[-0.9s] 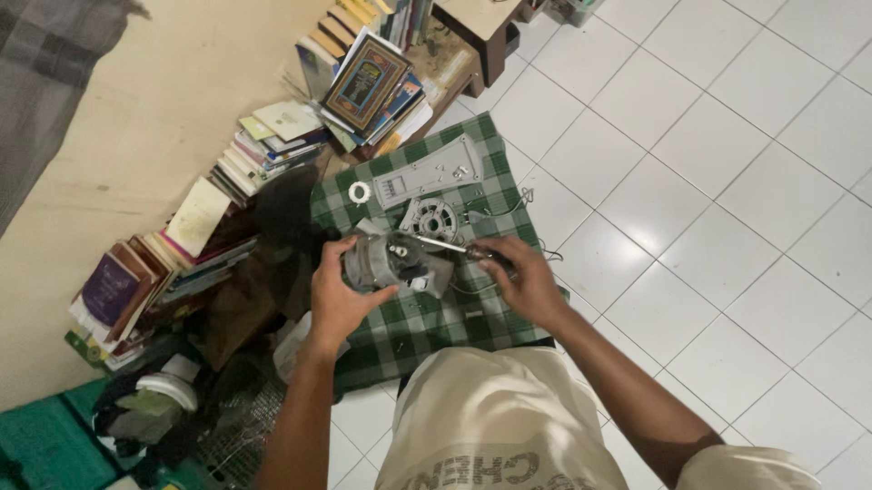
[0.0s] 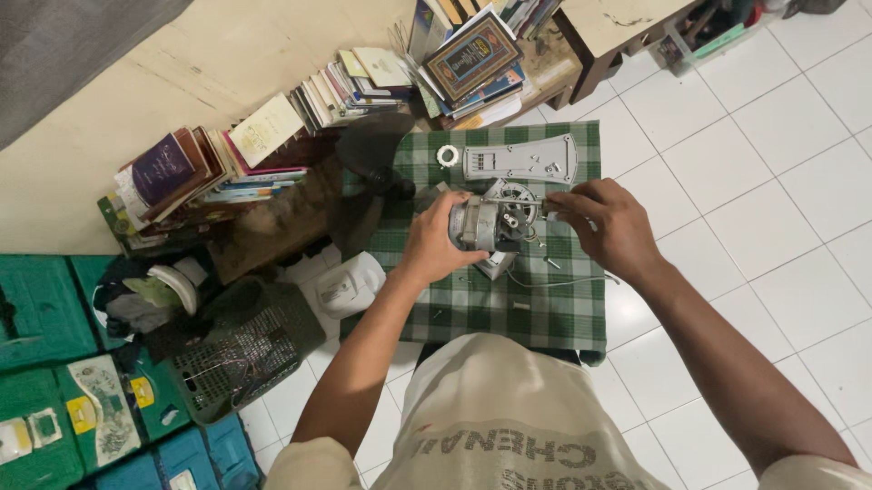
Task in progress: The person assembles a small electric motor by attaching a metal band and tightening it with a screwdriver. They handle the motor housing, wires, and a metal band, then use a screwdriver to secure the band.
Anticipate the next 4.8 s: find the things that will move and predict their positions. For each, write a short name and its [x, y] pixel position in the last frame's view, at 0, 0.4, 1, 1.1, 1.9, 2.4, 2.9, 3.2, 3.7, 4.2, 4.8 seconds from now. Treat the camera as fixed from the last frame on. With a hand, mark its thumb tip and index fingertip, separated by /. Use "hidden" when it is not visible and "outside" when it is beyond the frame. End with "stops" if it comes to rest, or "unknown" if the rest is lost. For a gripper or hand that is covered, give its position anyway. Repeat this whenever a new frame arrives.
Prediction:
dark-handled screwdriver: [541, 203] [537, 212] [535, 210] [535, 210] [529, 208] [528, 206] [525, 208] stops
right hand: [560, 216]/[551, 196] [558, 213]/[557, 198] [561, 217]/[563, 201] [556, 205]/[554, 196] [551, 223]/[535, 197] [549, 221]/[532, 197] [546, 220]/[531, 196] [541, 222]/[532, 201] [544, 206]/[541, 215] [536, 226]/[533, 204] [542, 224]/[541, 213]

